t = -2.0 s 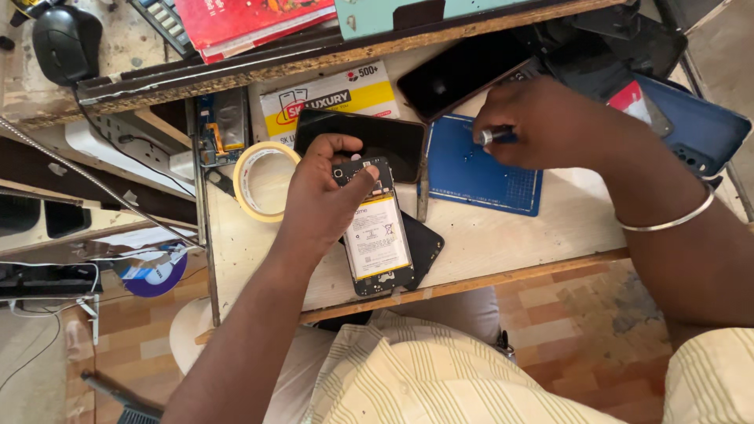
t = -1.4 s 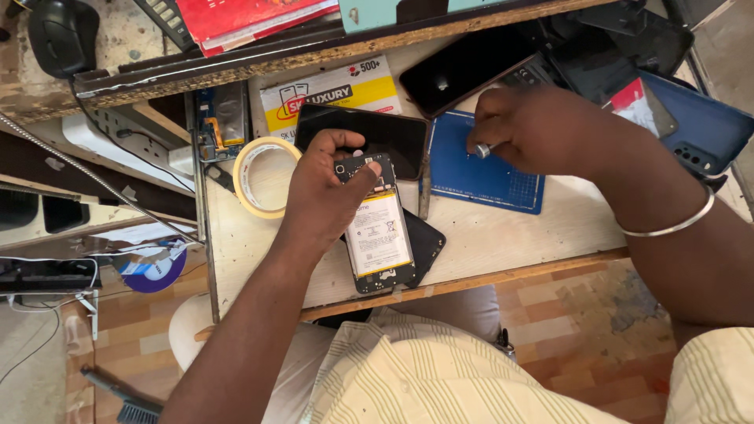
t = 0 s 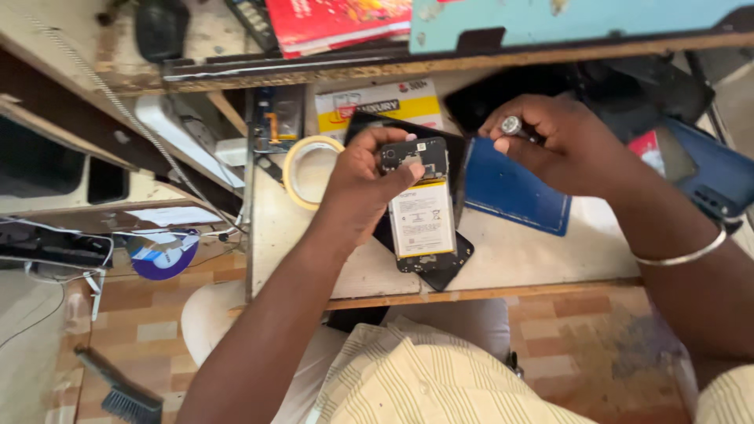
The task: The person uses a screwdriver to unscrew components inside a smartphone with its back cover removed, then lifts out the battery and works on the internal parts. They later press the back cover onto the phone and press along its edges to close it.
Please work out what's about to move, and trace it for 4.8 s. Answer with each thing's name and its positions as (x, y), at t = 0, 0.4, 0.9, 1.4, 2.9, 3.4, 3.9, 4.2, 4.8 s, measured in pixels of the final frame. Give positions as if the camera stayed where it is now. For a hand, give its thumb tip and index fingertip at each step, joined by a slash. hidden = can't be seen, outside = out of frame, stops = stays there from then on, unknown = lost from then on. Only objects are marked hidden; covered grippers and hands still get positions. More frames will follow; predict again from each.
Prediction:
opened smartphone with exposed white battery: (419, 205) (405, 212) (411, 209) (409, 117) (381, 143) (383, 142) (397, 148) (385, 152) (378, 152)
silver precision screwdriver: (521, 130) (445, 144) (473, 134) (489, 100) (480, 144) (477, 144) (470, 138) (466, 140) (531, 75)
left hand: (417, 170)/(408, 137) (411, 161)/(396, 133) (417, 182)/(427, 167) (312, 99)/(363, 90) (421, 175)/(414, 143) (418, 172)/(412, 135) (420, 176)/(412, 139) (414, 182)/(406, 137) (407, 169)/(397, 140)
right hand: (495, 146)/(490, 131) (427, 160)/(430, 149) (447, 151)/(448, 146) (462, 109)/(462, 114) (444, 154)/(442, 142) (441, 156)/(441, 145) (436, 158)/(436, 149) (439, 162)/(434, 154) (533, 55)/(520, 67)

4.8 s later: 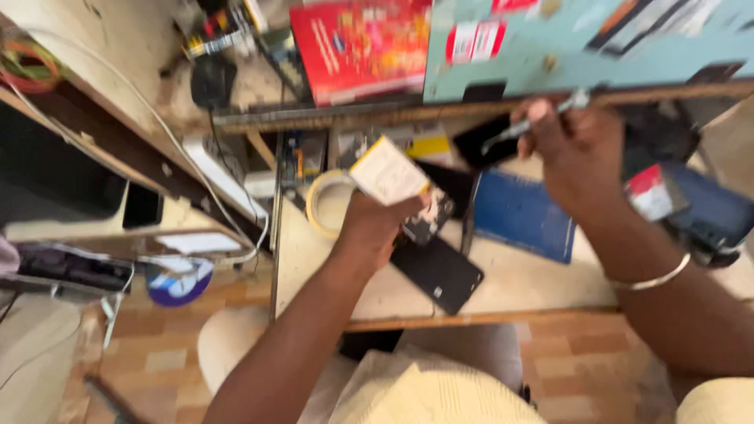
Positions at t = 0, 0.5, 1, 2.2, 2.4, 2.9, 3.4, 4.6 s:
silver precision screwdriver: (533, 122) (480, 174) (475, 175) (473, 173) (469, 174) (470, 176) (472, 174) (515, 192)
left hand: (425, 201)/(415, 176) (424, 198)/(413, 171) (423, 199)/(414, 175) (416, 190)/(417, 180) stops
right hand: (534, 107)/(523, 116) (477, 182)/(496, 158) (473, 184)/(490, 160) (470, 196)/(481, 147) (463, 182)/(481, 148) (466, 185)/(477, 154) (468, 182)/(477, 150) (514, 214)/(522, 201)

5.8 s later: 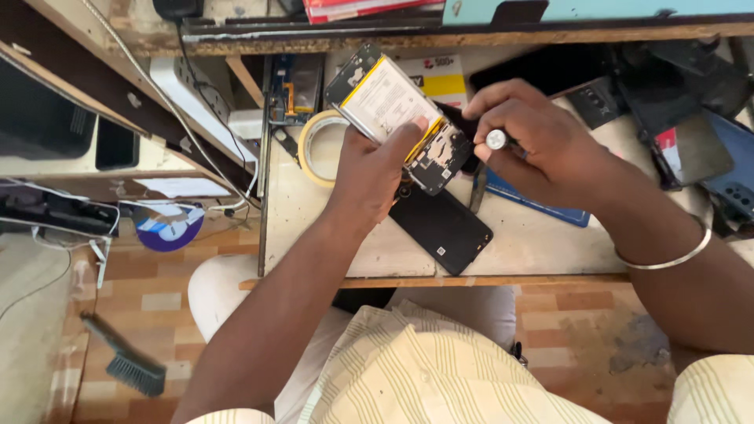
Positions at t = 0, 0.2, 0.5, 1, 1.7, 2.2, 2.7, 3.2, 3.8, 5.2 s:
opened smartphone with exposed white battery: (397, 117) (399, 117) (402, 119) (413, 123) (398, 119) stops
silver precision screwdriver: (500, 141) (500, 140) (501, 142) (494, 147) (513, 144) (504, 152) (511, 170) (516, 163) (504, 157) (490, 164)
left hand: (421, 126)/(424, 106) (420, 123)/(418, 101) (420, 121)/(426, 105) (425, 127)/(440, 113) (402, 118)/(406, 95) (400, 115)/(407, 99) (392, 111)/(410, 105) (430, 131)/(439, 113) (428, 128)/(438, 111) (419, 130)/(424, 116)
right hand: (481, 148)/(484, 135) (481, 146)/(484, 132) (482, 146)/(482, 133) (474, 152)/(473, 140) (484, 151)/(488, 142) (485, 153)/(480, 142) (477, 150)/(473, 136) (478, 147)/(478, 129) (476, 150)/(474, 135) (475, 157)/(465, 137)

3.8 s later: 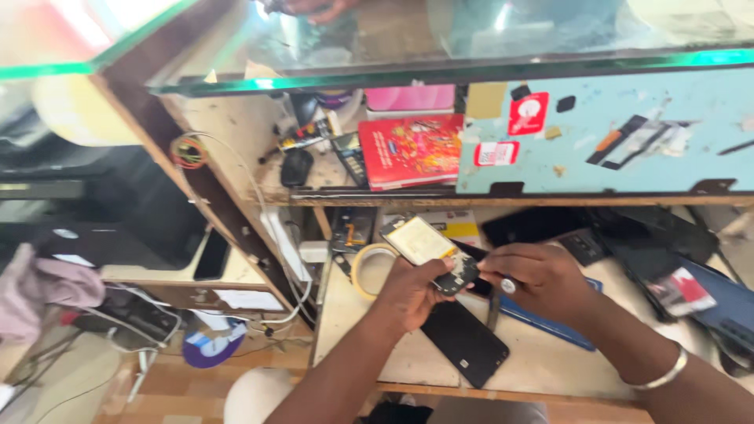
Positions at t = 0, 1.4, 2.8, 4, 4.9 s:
opened smartphone with exposed white battery: (429, 252) (427, 253) (427, 247) (417, 241) (411, 237)
silver precision screwdriver: (510, 286) (500, 291) (508, 285) (542, 257) (505, 254)
left hand: (450, 262)/(458, 251) (444, 264)/(448, 254) (457, 276)/(458, 248) (452, 266)/(449, 254) (450, 266)/(443, 235)
right hand: (488, 280)/(485, 269) (488, 286)/(478, 270) (484, 282)/(481, 266) (504, 254)/(501, 244) (513, 254)/(523, 241)

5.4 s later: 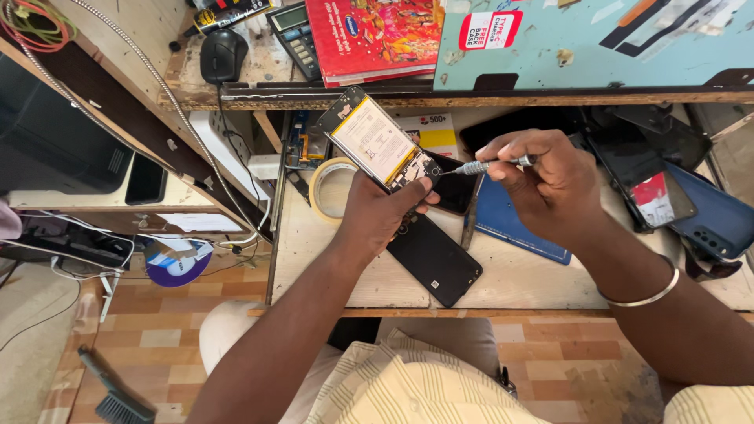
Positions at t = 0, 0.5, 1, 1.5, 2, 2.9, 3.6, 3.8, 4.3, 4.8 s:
opened smartphone with exposed white battery: (378, 146) (384, 148) (382, 148) (379, 150) (380, 151) (418, 156) (453, 150) (421, 158) (381, 190) (374, 183)
silver precision screwdriver: (484, 166) (474, 173) (467, 174) (473, 171) (470, 175) (513, 138) (546, 123) (519, 146) (495, 159) (459, 227)
left hand: (425, 181)/(418, 148) (428, 185)/(423, 156) (422, 187)/(418, 163) (424, 185)/(420, 180) (423, 191)/(422, 188) (449, 210)/(449, 188) (419, 182)/(404, 141) (371, 151)/(361, 132) (352, 145)/(351, 139) (340, 137)/(338, 129)
right hand: (495, 168)/(508, 153) (465, 182)/(476, 155) (467, 188)/(470, 159) (468, 189)/(472, 147) (459, 193)/(465, 160) (498, 160)/(486, 130) (527, 151)/(512, 130) (518, 158)/(500, 162) (495, 170)/(502, 148) (452, 237)/(457, 227)

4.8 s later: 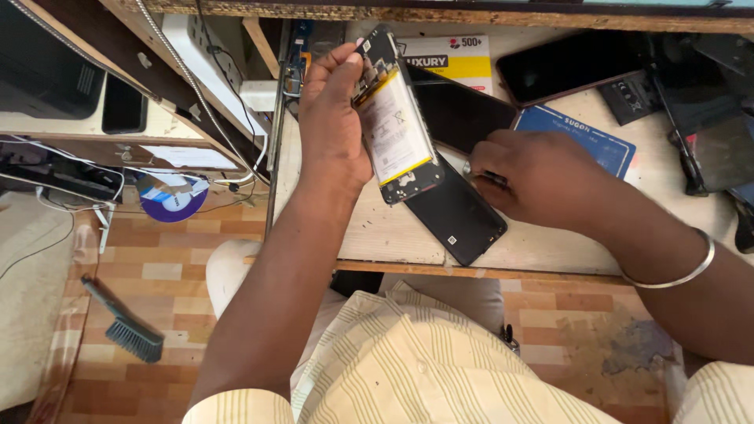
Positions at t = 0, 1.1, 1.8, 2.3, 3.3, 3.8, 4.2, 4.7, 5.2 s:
opened smartphone with exposed white battery: (394, 118) (394, 123) (444, 185) (446, 192) stops
silver precision screwdriver: (488, 175) (509, 209) stops
black phone back cover: (450, 208) (456, 186) (564, 69) (527, 86) (410, 75) (415, 76) stops
left hand: (355, 58)/(351, 48) (361, 61)/(350, 46) (436, 133)/(434, 124) (454, 146)/(429, 86) (406, 82)/(394, 76) stops
right hand: (479, 186)/(486, 176) (478, 187)/(483, 171) (597, 54)/(621, 40) (575, 80)/(589, 84) (492, 155)/(479, 139) (485, 182)/(471, 160) (495, 187)/(486, 173) (502, 192)/(493, 172) (509, 194)/(501, 172)

